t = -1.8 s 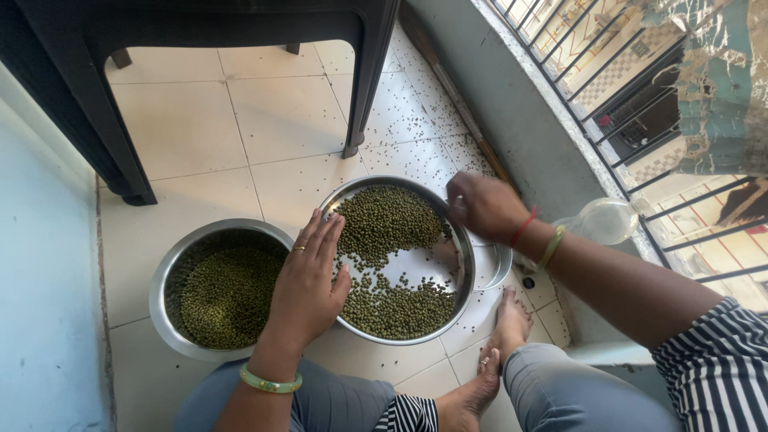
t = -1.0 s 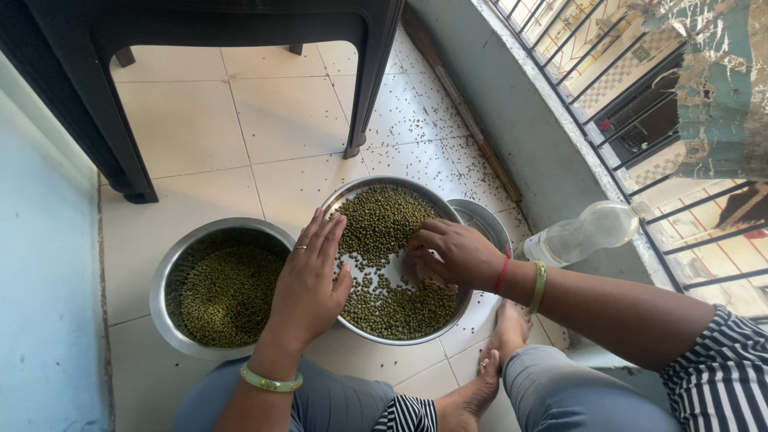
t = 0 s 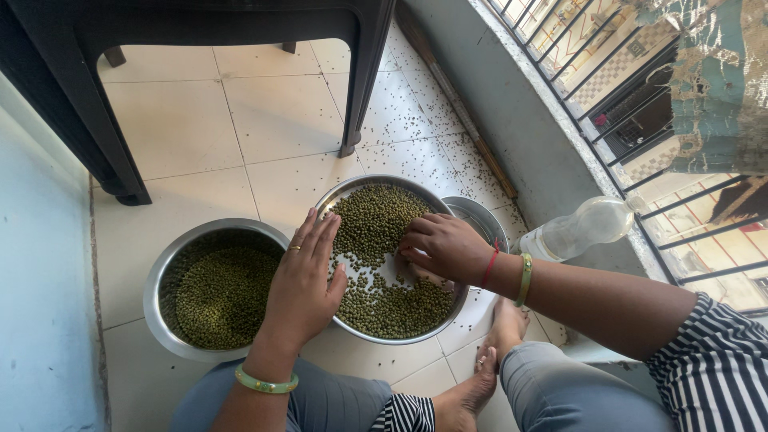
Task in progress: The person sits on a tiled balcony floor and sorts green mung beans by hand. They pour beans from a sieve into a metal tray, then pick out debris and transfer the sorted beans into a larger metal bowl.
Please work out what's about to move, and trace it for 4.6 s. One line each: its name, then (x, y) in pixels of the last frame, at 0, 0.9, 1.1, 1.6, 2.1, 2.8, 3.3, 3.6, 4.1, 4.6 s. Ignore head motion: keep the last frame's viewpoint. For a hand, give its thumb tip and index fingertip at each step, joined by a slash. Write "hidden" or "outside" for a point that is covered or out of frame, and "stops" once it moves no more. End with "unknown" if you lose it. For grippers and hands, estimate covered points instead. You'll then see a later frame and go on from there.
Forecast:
right hand: (406, 255)/(405, 249) (447, 191)/(456, 189) (448, 196)/(445, 189) (414, 288)/(375, 279) (402, 287)/(361, 280) (398, 281)/(359, 258) (389, 275)/(358, 248) (400, 267)/(381, 252) (381, 265)/(376, 257) (384, 275)/(385, 262)

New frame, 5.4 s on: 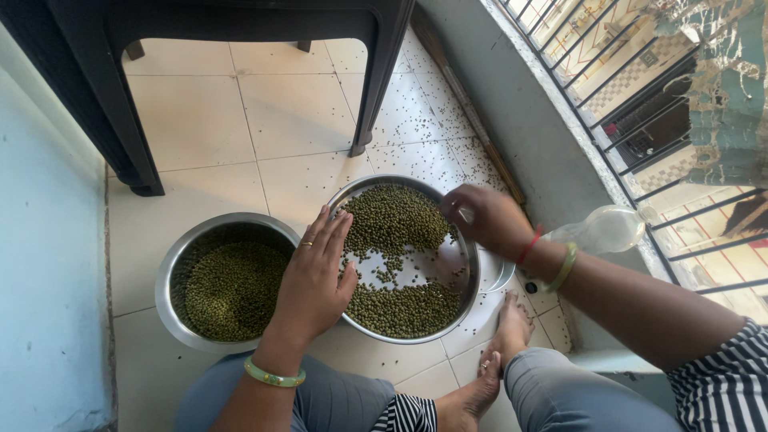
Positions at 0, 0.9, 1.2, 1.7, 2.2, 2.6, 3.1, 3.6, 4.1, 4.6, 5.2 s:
right hand: (446, 213)/(443, 209) (415, 276)/(416, 271) (472, 194)/(469, 185) (420, 265)/(394, 256) (428, 264)/(401, 249) (427, 258)/(408, 250) (426, 259)/(406, 253) (424, 264)/(414, 258) (493, 170)/(490, 167) (422, 281)/(402, 275) (428, 253)/(406, 246)

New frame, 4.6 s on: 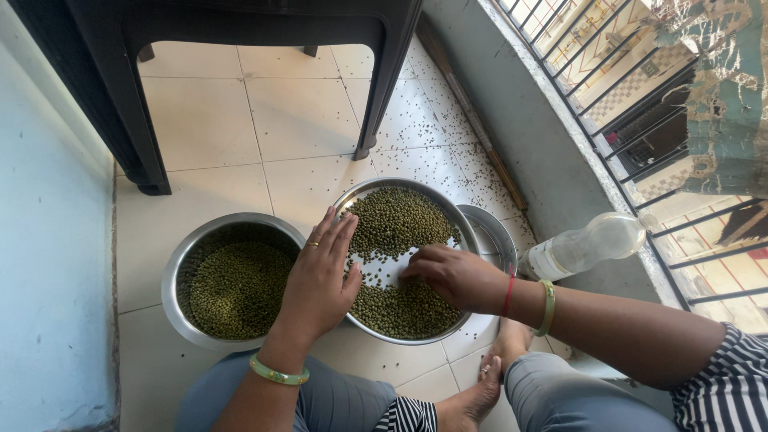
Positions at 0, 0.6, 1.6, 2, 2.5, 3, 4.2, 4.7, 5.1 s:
right hand: (425, 281)/(405, 275) (430, 254)/(408, 246) (423, 262)/(406, 249) (426, 266)/(408, 257) (419, 262)/(417, 254) (419, 269)/(416, 260) (473, 192)/(470, 187) (420, 271)/(405, 262) (419, 267)/(403, 256)

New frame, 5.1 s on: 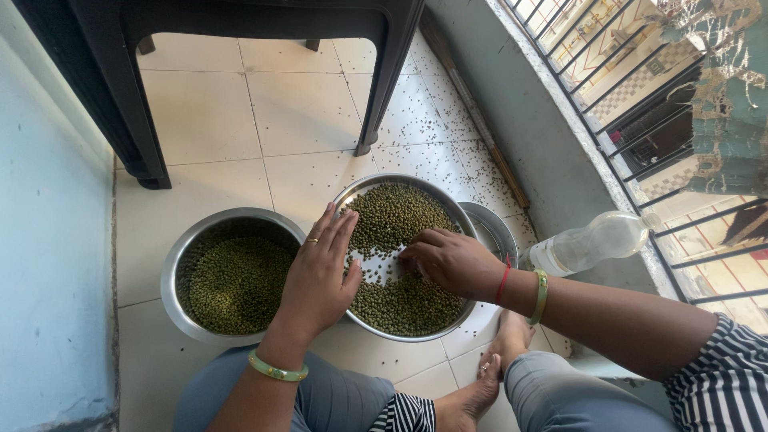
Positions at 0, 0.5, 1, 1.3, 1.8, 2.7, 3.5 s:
right hand: (419, 266)/(404, 254) (429, 241)/(431, 234) (415, 266)/(421, 259) (476, 186)/(481, 187) (431, 251)/(413, 240) (439, 298)/(404, 282) (433, 300)/(385, 291)

